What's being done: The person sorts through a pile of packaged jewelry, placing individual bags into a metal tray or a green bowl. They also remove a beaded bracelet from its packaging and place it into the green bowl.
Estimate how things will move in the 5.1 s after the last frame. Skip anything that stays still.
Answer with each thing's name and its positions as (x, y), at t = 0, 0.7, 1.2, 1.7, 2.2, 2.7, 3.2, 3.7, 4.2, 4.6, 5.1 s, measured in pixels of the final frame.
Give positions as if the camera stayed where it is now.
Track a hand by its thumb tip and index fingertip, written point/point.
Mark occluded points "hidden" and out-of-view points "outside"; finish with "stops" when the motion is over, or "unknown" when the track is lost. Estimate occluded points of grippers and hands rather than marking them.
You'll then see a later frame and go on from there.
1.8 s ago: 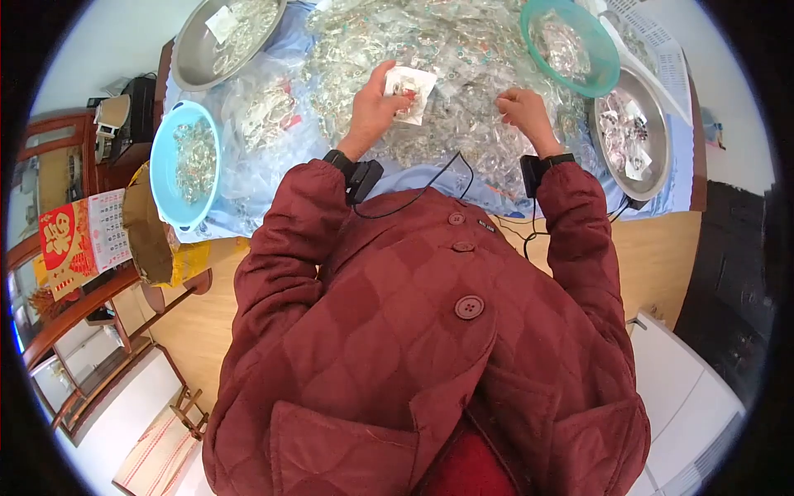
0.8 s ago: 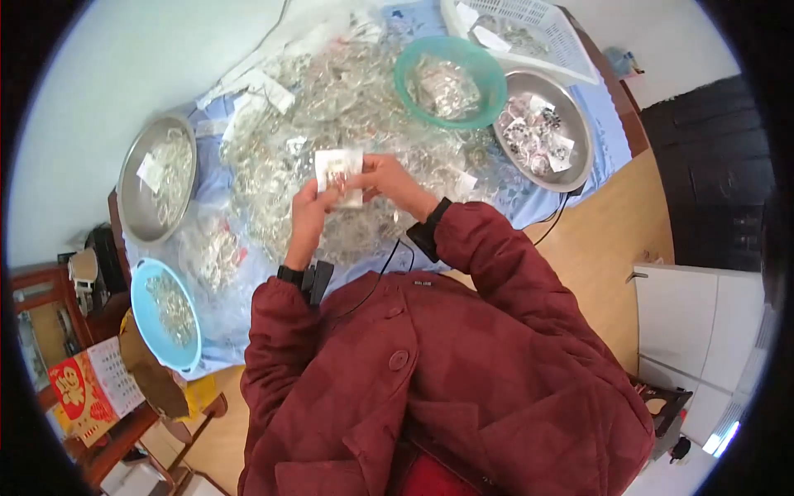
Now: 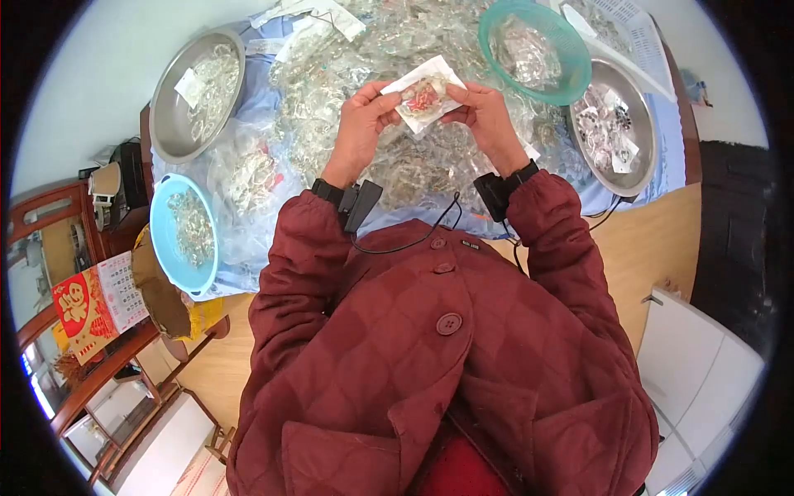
jewelry packet with white card: (423, 94) (452, 81) hidden hidden hidden hidden hidden hidden hidden hidden hidden
small clear jewelry bag: hidden hidden hidden hidden hidden hidden (428, 162) (412, 158) (399, 173) (380, 183) (223, 223)
left hand: (394, 96)/(396, 86) (374, 110)/(379, 110) (315, 156)/(317, 154) (312, 190)/(312, 187) (313, 192)/(301, 188) (314, 190)/(303, 185) (332, 182)/(331, 174) (401, 152)/(409, 146) (392, 174)/(394, 175) (365, 178)/(367, 181) (221, 237)/(221, 233)
right hand: (451, 86)/(440, 87) (474, 82)/(464, 78) (503, 44)/(490, 43) (446, 140)/(439, 136) (444, 153)/(439, 149) (442, 162)/(439, 155) (438, 161)/(436, 151) (431, 136)/(428, 138) (402, 154)/(399, 154) (392, 173)/(392, 176) (414, 158)/(411, 159)

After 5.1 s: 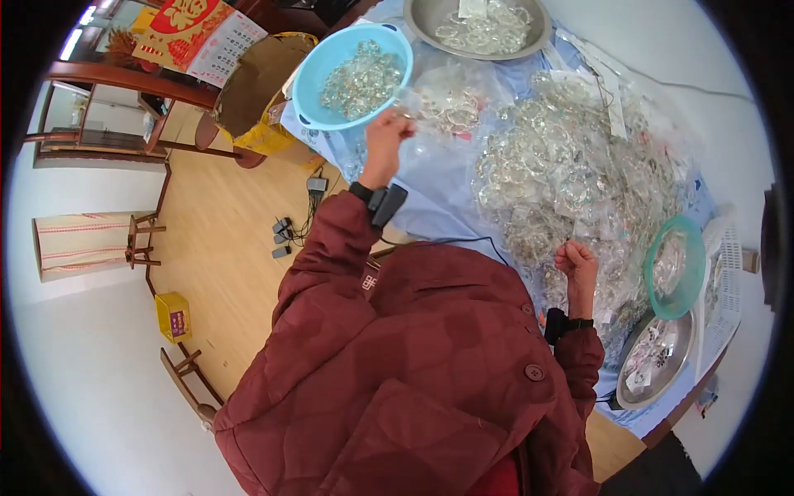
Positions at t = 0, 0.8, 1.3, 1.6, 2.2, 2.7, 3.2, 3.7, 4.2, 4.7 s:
clear bag with dark beaded bracelet: hidden hidden hidden (570, 157) (582, 209) (599, 230) (595, 239) (582, 238) (672, 278) (674, 268)
left hand: (407, 120)/(411, 117) (487, 129)/(492, 126) (577, 159)/(579, 149) (582, 165)/(585, 154) (597, 193)/(599, 195) (606, 230)/(605, 234) (607, 235)/(602, 240) (588, 236)/(587, 239) (537, 207)/(541, 209) (532, 201)/(534, 204)
right hand: (571, 244)/(567, 242) (576, 266)/(572, 263) (576, 284)/(571, 281) (584, 274)/(579, 270) (599, 223)/(594, 224) (614, 243)/(611, 239) (622, 258)/(620, 252) (604, 263)/(600, 259) (683, 304)/(680, 301) (671, 308)/(669, 298)

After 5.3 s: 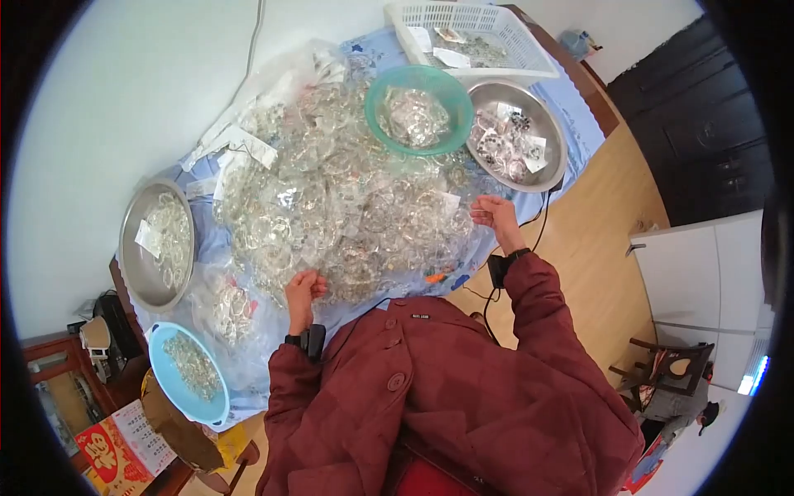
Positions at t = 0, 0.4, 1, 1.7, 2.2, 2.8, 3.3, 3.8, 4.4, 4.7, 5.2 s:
clear bag with silver bangle: hidden hidden (461, 225) (435, 220) (362, 268) hidden hidden hidden hidden hidden hidden
clear jewelry bag with pink label: hidden hidden hidden hidden hidden hidden hidden (349, 282) (348, 281) (356, 278) (298, 313)
left hand: (312, 274)/(316, 273) (314, 274)/(317, 272) (313, 273)/(316, 271) (325, 267)/(330, 264) (339, 273)/(342, 278) (221, 274)/(221, 268) (313, 277)/(316, 272) (339, 280)/(340, 283) (334, 272)/(335, 270) (347, 277)/(348, 273) (292, 312)/(295, 312)
right hand: (482, 199)/(478, 197) (454, 218)/(457, 199) (470, 226)/(470, 207) (439, 217)/(441, 222) (379, 251)/(379, 251) (449, 229)/(449, 221) (412, 237)/(417, 228) (390, 215)/(391, 209) (388, 257)/(386, 256) (375, 266)/(372, 267) (354, 266)/(354, 267)

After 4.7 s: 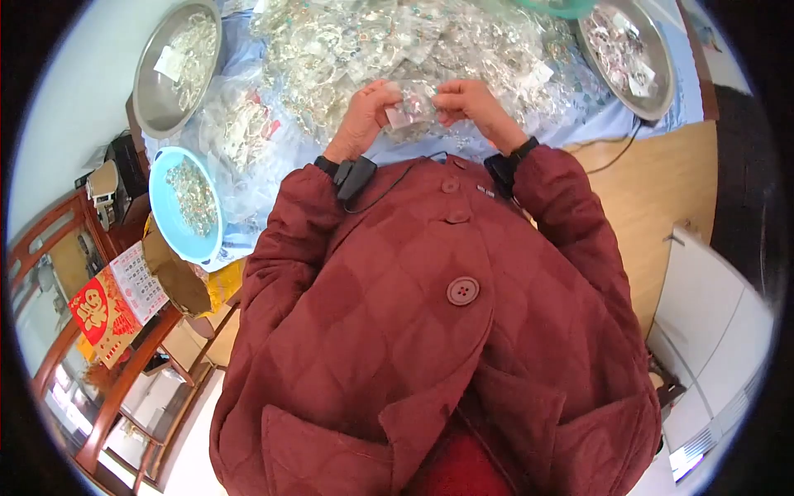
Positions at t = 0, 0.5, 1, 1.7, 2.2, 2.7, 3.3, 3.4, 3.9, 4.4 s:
clear jewelry bag with pink label: (411, 105) (324, 133) hidden hidden hidden hidden hidden hidden hidden hidden
pile of clear jewelry bags: (403, 60) (403, 60) (403, 60) (403, 60) (403, 60) (414, 42) (407, 39) (408, 26) (414, 31) (388, 11)
left hand: (400, 101)/(402, 97) (316, 130)/(320, 132) (272, 157)/(275, 150) (392, 122)/(395, 111) (509, 138)/(525, 134) (484, 75)/(503, 64) (456, 32)/(474, 17) (446, 13)/outside outside (472, 25)/(485, 7)
right hand: (439, 98)/(435, 99) (412, 93)/(411, 95) (463, 85)/(459, 85) (539, 126)/(538, 122) (529, 121)/(532, 118) (554, 99)/(580, 88) (552, 81)/(563, 81) (551, 63)/(559, 64) (497, 24)/(497, 13) outside

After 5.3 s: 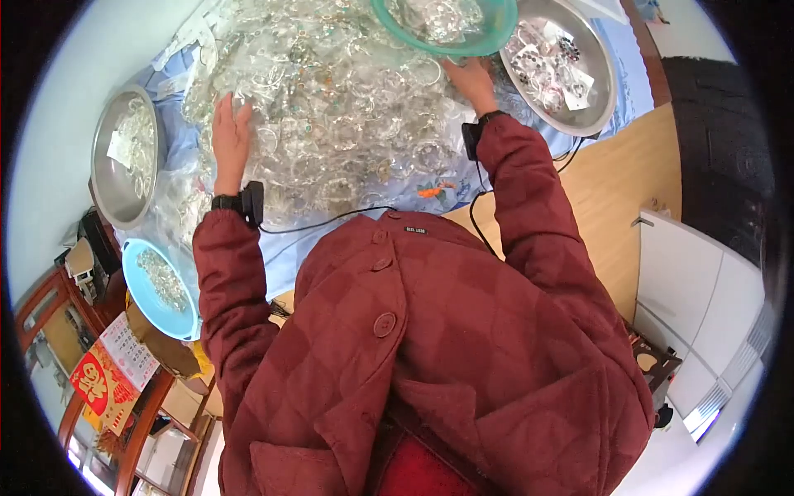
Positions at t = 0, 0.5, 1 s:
left hand: (249, 109)/(230, 92) (363, 185)/(376, 152) (303, 90)/(300, 62)
right hand: (441, 61)/(466, 49) (367, 71)/(396, 49) (324, 125)/(333, 86)

